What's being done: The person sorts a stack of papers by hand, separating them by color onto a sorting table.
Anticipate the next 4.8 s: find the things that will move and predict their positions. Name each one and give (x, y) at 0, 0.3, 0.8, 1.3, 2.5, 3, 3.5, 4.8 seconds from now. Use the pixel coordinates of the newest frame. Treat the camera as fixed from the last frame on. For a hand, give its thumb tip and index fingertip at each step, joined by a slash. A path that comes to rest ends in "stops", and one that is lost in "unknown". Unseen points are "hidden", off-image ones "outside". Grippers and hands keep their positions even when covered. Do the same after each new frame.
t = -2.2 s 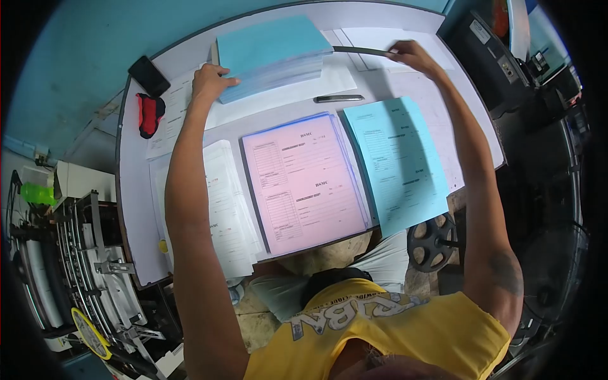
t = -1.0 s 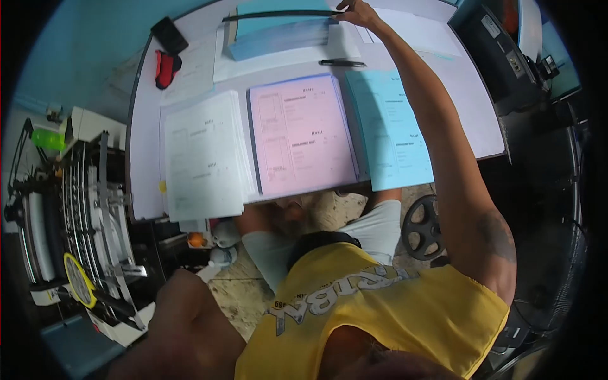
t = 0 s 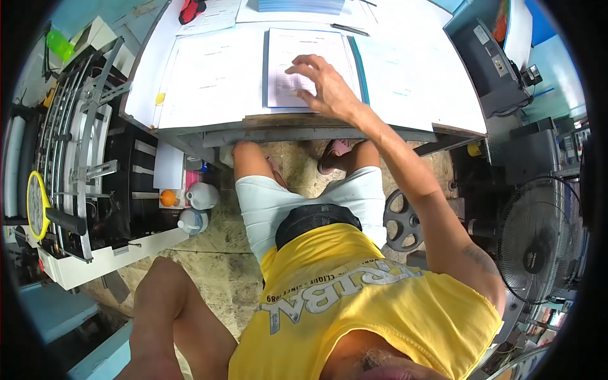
bunch of collated white, pink and blue forms: hidden hidden hidden hidden hidden hidden (223, 92) (384, 71)

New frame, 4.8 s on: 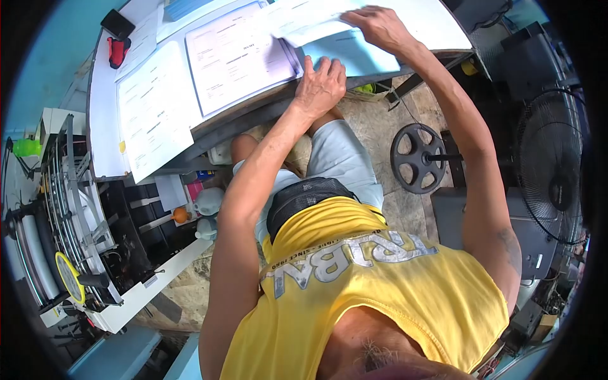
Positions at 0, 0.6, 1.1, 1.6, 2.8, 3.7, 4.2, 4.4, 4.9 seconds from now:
bunch of collated white, pink and blue forms: (309, 19) (335, 32) (327, 14) (329, 13) (223, 52) (333, 23) (320, 22) (319, 18) (333, 7)
white printed form: hidden hidden hidden hidden (155, 105) (155, 105) (155, 105) (155, 105) (158, 90)
left hand: (337, 80)/(338, 68) (293, 98)/(287, 81) (144, 157)/(142, 154) (132, 146)/(133, 145) (239, 98)/(232, 92) (334, 74)/(337, 67) (238, 96)/(228, 84) (174, 151)/(159, 137) (167, 112)/(164, 110)
right hand: (358, 21)/(340, 15) (379, 66)/(363, 55) (376, 44)/(371, 39) (376, 41)/(376, 40) (253, 87)/(251, 71) (379, 61)/(362, 48) (380, 57)/(360, 44) (377, 50)/(366, 37) (370, 20)/(367, 18)

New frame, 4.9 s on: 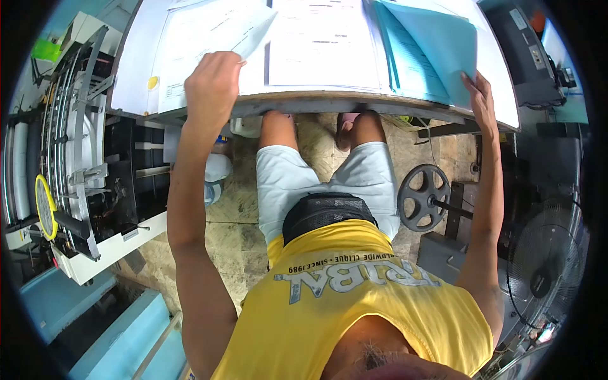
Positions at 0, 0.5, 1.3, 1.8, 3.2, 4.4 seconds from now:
bunch of collated white, pink and blue forms: (435, 43) (437, 46) (379, 16) (329, 30) (425, 58) (458, 46)
white printed form: (223, 36) (210, 52) (316, 37) hidden hidden hidden
white printed form: hidden hidden (211, 50) (211, 50) (211, 50) (292, 27)
left hand: (236, 66)/(233, 62) (174, 70)/(172, 63) (314, 80)/(327, 71) (320, 85)/(325, 78) (413, 104)/(414, 99) (303, 62)/(327, 45)
right hand: (463, 74)/(458, 69) (461, 69)/(455, 68) (391, 11)/(388, 5) (359, 66)/(352, 55) (443, 111)/(440, 94) (475, 56)/(468, 59)

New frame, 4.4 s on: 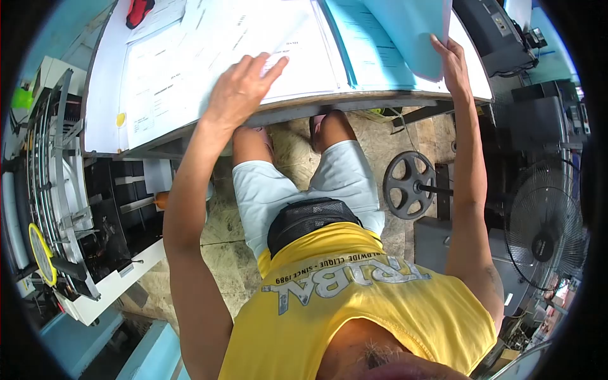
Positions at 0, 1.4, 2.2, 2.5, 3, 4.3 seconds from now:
bunch of collated white, pink and blue forms: (413, 28) (347, 14) (369, 32) (366, 35) (390, 30) (278, 43)
white printed form: (154, 90) (154, 90) (154, 90) (154, 90) (168, 72) hidden
left hand: (254, 77)/(275, 56) (370, 94)/(371, 75) (207, 114)/(199, 96) (154, 142)/(154, 127) (141, 112)/(142, 108) (263, 101)/(265, 94)
right hand: (432, 36)/(426, 40) (400, 29)/(388, 21) (403, 76)/(395, 66) (405, 72)/(401, 63) (424, 45)/(421, 45) (295, 91)/(292, 76)

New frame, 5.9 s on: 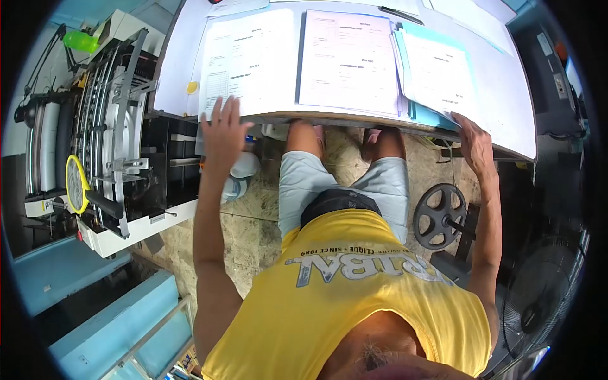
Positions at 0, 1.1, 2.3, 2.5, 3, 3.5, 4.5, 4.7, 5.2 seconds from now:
bunch of collated white, pink and blue forms: (439, 71) (466, 76) (381, 55) (433, 60) (440, 82) (445, 79) (466, 86) (470, 87) (356, 44)
white printed form: (247, 65) (348, 55) hidden hidden hidden hidden hidden hidden hidden
white printed form: hidden (250, 65) (250, 65) (250, 65) (250, 65) (250, 65) (311, 51) (341, 57) (341, 79)
left hand: (247, 120)/(242, 101) (344, 98)/(357, 88) (430, 143)/(440, 127) (426, 133)/(432, 121) (429, 128)/(430, 118) (222, 127)/(224, 115) (335, 88)/(345, 79) (342, 105)/(353, 95) (347, 115)/(348, 110)
right hand: (463, 133)/(456, 115) (477, 82)/(477, 74) (432, 73)/(426, 58) (470, 100)/(459, 86) (455, 144)/(454, 123) (469, 125)/(467, 116) (481, 101)/(478, 103) (483, 93)/(480, 91) (380, 73)/(369, 60)

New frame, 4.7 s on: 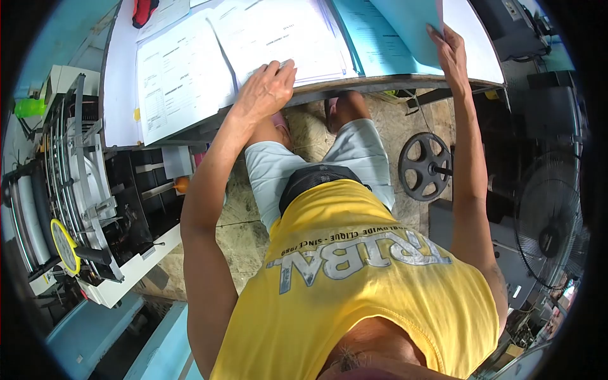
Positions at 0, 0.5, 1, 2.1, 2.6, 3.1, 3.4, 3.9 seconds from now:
bunch of collated white, pink and blue forms: (410, 24) (277, 17) (283, 30) (378, 19) (378, 15) (381, 13) (380, 19) (383, 25)
white printed form: (271, 36) (277, 58) hidden hidden hidden hidden hidden hidden
left hand: (281, 82)/(289, 68) (288, 89)/(289, 84) (305, 81)/(310, 72) (385, 67)/(381, 61) (180, 137)/(170, 122) (156, 126)/(157, 123) (146, 114)/(144, 105) (161, 129)/(158, 123)
right hand: (427, 25)/(423, 25) (309, 37)/(295, 28) (309, 49)/(298, 43) (417, 70)/(411, 56) (417, 56)/(408, 48) (418, 52)/(414, 44) (422, 51)/(420, 42) (422, 51)/(419, 41)

